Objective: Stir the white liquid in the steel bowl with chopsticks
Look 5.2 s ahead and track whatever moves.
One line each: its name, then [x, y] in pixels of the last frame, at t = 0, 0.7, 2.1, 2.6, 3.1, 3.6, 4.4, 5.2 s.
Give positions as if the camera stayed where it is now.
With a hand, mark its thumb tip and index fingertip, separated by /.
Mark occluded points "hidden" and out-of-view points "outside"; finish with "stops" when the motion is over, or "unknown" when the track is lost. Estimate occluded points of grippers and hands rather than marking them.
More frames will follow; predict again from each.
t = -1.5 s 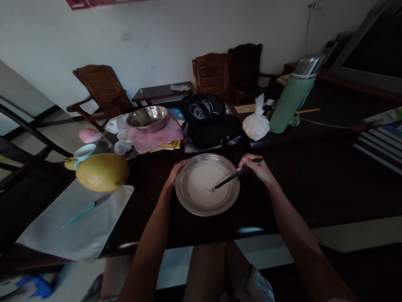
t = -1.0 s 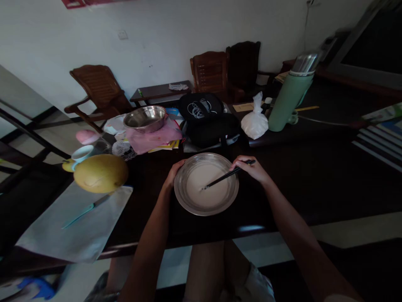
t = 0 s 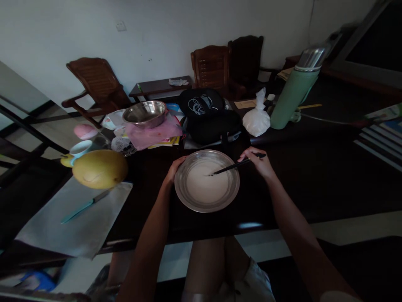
pair of black chopsticks: [236, 165] [226, 174] [231, 166] [238, 167] [237, 173] [225, 182] [231, 172] [229, 178]
right hand: [242, 152]/[239, 159] [236, 160]/[233, 166] [240, 155]/[236, 161] [244, 152]/[240, 159] [243, 153]/[239, 161] [237, 168]/[234, 174] [239, 161]/[238, 169] [242, 164]/[241, 173]

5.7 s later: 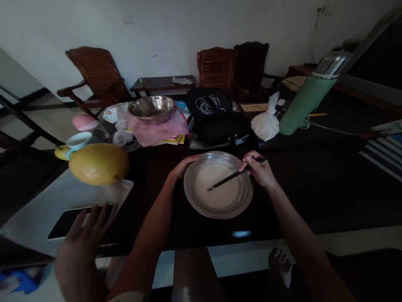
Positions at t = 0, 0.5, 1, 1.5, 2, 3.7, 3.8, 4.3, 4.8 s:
pair of black chopsticks: [236, 175] [235, 172] [240, 173] [248, 170] [251, 173] [246, 174] [242, 174] [243, 169] [251, 170]
right hand: [248, 154]/[247, 160] [250, 154]/[249, 160] [264, 154]/[254, 161] [276, 151]/[261, 160] [273, 152]/[261, 165] [263, 151]/[254, 163] [259, 153]/[251, 163] [261, 152]/[252, 163] [267, 150]/[258, 161]

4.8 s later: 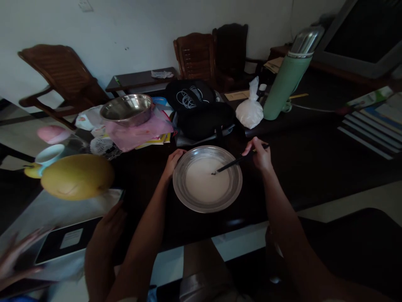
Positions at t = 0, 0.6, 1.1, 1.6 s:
pair of black chopsticks: [238, 160] [229, 169] [232, 166] [233, 164]
left hand: [183, 151]/[186, 155] [184, 151]/[187, 155] [150, 166]/[144, 169] [160, 152]/[161, 150]
right hand: [251, 139]/[244, 151] [242, 144]/[237, 155] [244, 142]/[237, 154] [245, 141]/[238, 152]

